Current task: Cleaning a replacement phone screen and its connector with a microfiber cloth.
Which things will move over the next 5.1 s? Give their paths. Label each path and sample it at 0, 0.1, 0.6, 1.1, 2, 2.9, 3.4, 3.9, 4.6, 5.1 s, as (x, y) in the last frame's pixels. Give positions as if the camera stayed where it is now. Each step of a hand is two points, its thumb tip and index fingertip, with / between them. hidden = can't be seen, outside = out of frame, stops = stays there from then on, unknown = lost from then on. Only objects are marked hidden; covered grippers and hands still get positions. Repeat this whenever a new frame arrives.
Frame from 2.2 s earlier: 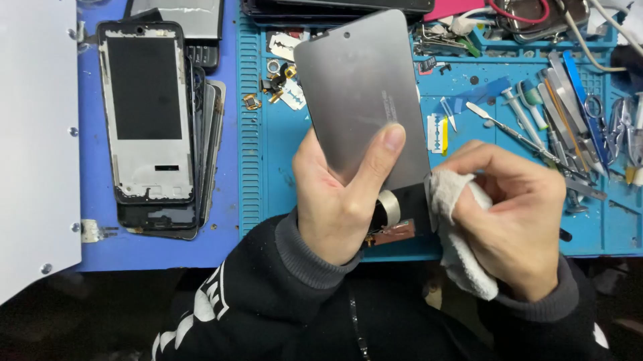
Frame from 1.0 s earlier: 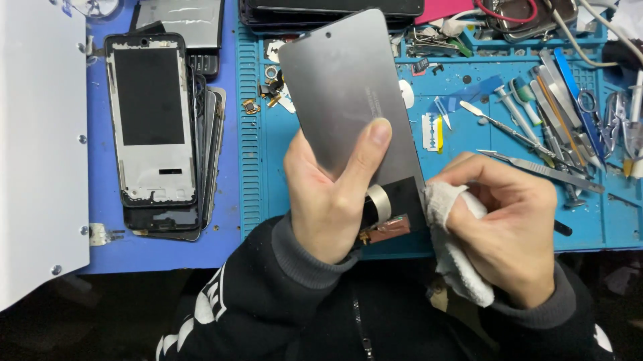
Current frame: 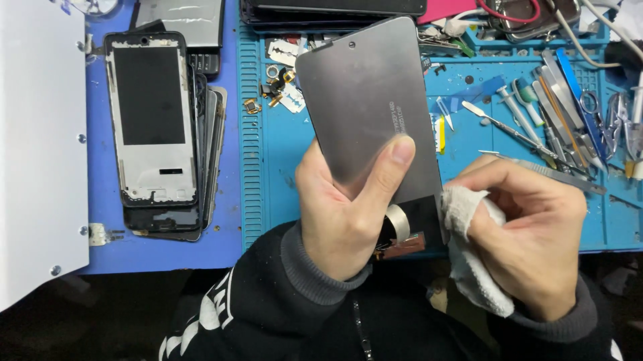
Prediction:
grey phone screen panel: (374, 135) (388, 145) (395, 150) (396, 152) (392, 152) (405, 167) (399, 158) (400, 155) (398, 162) (390, 156)
white microfiber cloth: (468, 249) (469, 233) (469, 221) (471, 222) (467, 222) (482, 203) (477, 237) (475, 238) (471, 221) (466, 219)
left hand: (405, 151)/(398, 138) (421, 164)/(416, 155) (427, 171)/(422, 155) (427, 172)/(422, 156) (424, 166)/(421, 156) (430, 176)/(426, 162) (425, 167)/(424, 163) (428, 171)/(425, 159) (428, 176)/(422, 161) (423, 169)/(420, 153)
right hand: (448, 205)/(450, 198) (455, 184)/(461, 179) (457, 172)/(464, 165) (460, 172)/(466, 166) (454, 171)/(460, 166) (476, 142)/(476, 138) (460, 189)/(464, 185) (463, 193)/(466, 187) (460, 180)/(466, 169) (455, 169)/(460, 165)

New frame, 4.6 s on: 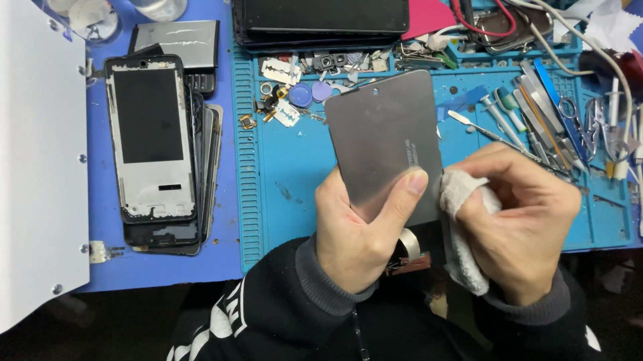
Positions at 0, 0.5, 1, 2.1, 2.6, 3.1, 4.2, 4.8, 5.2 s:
grey phone screen panel: (388, 172) (380, 167) (389, 171) (392, 171) (403, 175) (400, 176) (398, 174) (406, 177) (382, 160)
white microfiber cloth: (461, 229) (456, 227) (460, 227) (466, 233) (469, 213) (465, 212) (467, 224) (472, 216) (463, 243)
left hand: (417, 185)/(411, 171) (411, 179)/(408, 164) (419, 183)/(415, 172) (418, 180)/(414, 171) (430, 192)/(426, 178) (428, 193)/(424, 176) (428, 190)/(424, 183) (433, 195)/(430, 179) (412, 172)/(408, 167)
right hand: (449, 189)/(454, 178) (443, 179)/(448, 174) (445, 178)/(452, 176) (462, 187)/(458, 173) (462, 163)/(466, 156) (457, 160)/(463, 155) (459, 175)/(462, 166) (463, 165)/(467, 156) (448, 204)/(451, 195)

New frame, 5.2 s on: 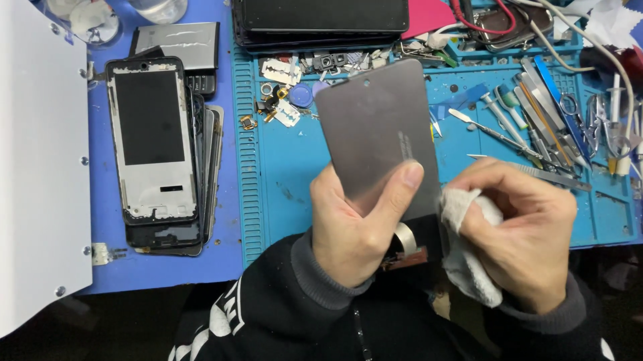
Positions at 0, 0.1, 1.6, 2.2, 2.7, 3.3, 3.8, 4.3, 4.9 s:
grey phone screen panel: (382, 163) (390, 171) (372, 160) (390, 175) (384, 224) (393, 234) (391, 236) (394, 243) (397, 237)
white microfiber cloth: (463, 246) (466, 231) (473, 228) (477, 225) (462, 264) (465, 216) (467, 227) (460, 236) (454, 217)
left hand: (411, 174)/(408, 169) (420, 185)/(416, 180) (379, 163)/(387, 150) (392, 175)/(397, 172) (378, 157)/(372, 157) (408, 177)/(397, 174) (411, 182)/(400, 180) (404, 181)/(391, 185) (409, 180)/(396, 186)
right hand: (448, 207)/(451, 197) (452, 188)/(457, 178) (460, 190)/(476, 160) (459, 175)/(457, 159) (435, 233)/(426, 225) (447, 162)/(444, 154) (441, 185)/(441, 181) (436, 196)/(431, 187) (438, 177)/(427, 164)

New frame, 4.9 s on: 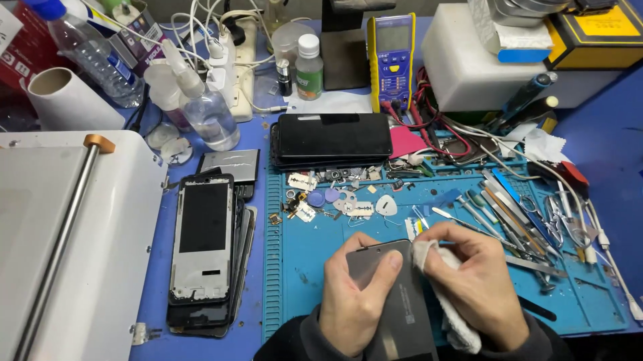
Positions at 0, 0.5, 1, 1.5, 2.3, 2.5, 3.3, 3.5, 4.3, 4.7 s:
grey phone screen panel: (392, 309) (386, 317) (375, 298) (380, 303) (390, 311) (390, 312) (391, 317) (384, 312) (384, 332) (389, 342)
white microfiber cloth: (445, 296) (446, 306) (443, 314) (447, 314) (458, 313) (455, 317) (445, 295) (444, 316) (487, 313) (494, 319)
left hand: (397, 259)/(388, 264) (389, 260)/(381, 266) (372, 243)/(366, 245) (381, 249)/(376, 250) (371, 246)/(369, 242) (373, 249)/(375, 244) (394, 266)/(388, 265) (390, 265)/(383, 263) (403, 283)/(395, 284) (414, 300)/(406, 297)
right hand: (426, 259)/(416, 248) (426, 273)/(415, 259) (423, 286)/(414, 277) (425, 273)/(421, 269) (434, 268)/(436, 264) (430, 274)/(427, 271) (425, 252)/(426, 244) (425, 272)/(424, 265) (456, 292)/(445, 278) (464, 304)/(447, 292)

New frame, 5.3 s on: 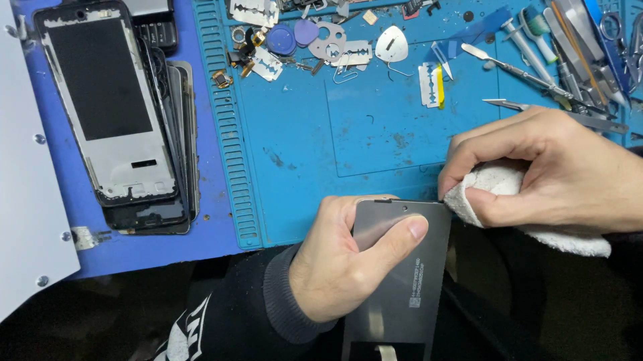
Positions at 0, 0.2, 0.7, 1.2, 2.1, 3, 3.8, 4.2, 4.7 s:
white microfiber cloth: (512, 206) (491, 200) (505, 201) (511, 200) (477, 204) (507, 211) (526, 194) (531, 197) (513, 204)
left hand: (417, 228)/(390, 256) (418, 229)/(391, 261) (411, 231)/(383, 263) (416, 234)/(382, 265) (426, 236)/(410, 258) (401, 221)/(378, 249) (408, 222)/(421, 191) (406, 224)/(394, 246) (416, 232)/(396, 257)
right hand: (469, 203)/(459, 209) (450, 198)/(440, 206) (464, 206)/(454, 209) (470, 208)/(464, 205) (437, 210)/(424, 206) (461, 206)/(448, 202) (477, 180)/(464, 169) (477, 182)/(463, 161) (471, 205)/(461, 208)

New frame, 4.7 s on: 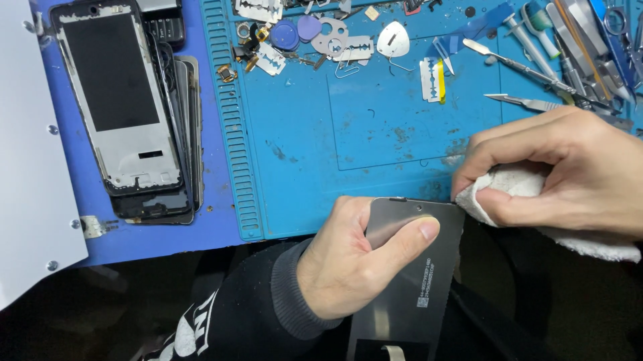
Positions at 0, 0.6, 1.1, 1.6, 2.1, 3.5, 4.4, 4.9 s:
grey phone screen panel: (405, 291) (418, 296) (417, 295) (412, 294) (414, 295) (449, 56) (378, 116) (369, 108)
white microfiber cloth: (527, 204) (511, 205) (508, 203) (514, 200) (519, 203) (547, 211) (508, 240) (501, 228)
left hand: (426, 229)/(405, 254) (440, 240)/(404, 274) (443, 243)/(408, 276) (437, 238)/(416, 266) (438, 236)/(393, 275) (370, 218)/(364, 111) (404, 129)/(405, 105) (404, 124)/(389, 89)
right hand: (484, 204)/(473, 206) (463, 207)/(457, 212) (461, 210)/(455, 208) (465, 210)/(465, 210) (470, 212)/(466, 210) (559, 152)/(576, 120) (480, 190)/(473, 177) (464, 203)/(456, 188)

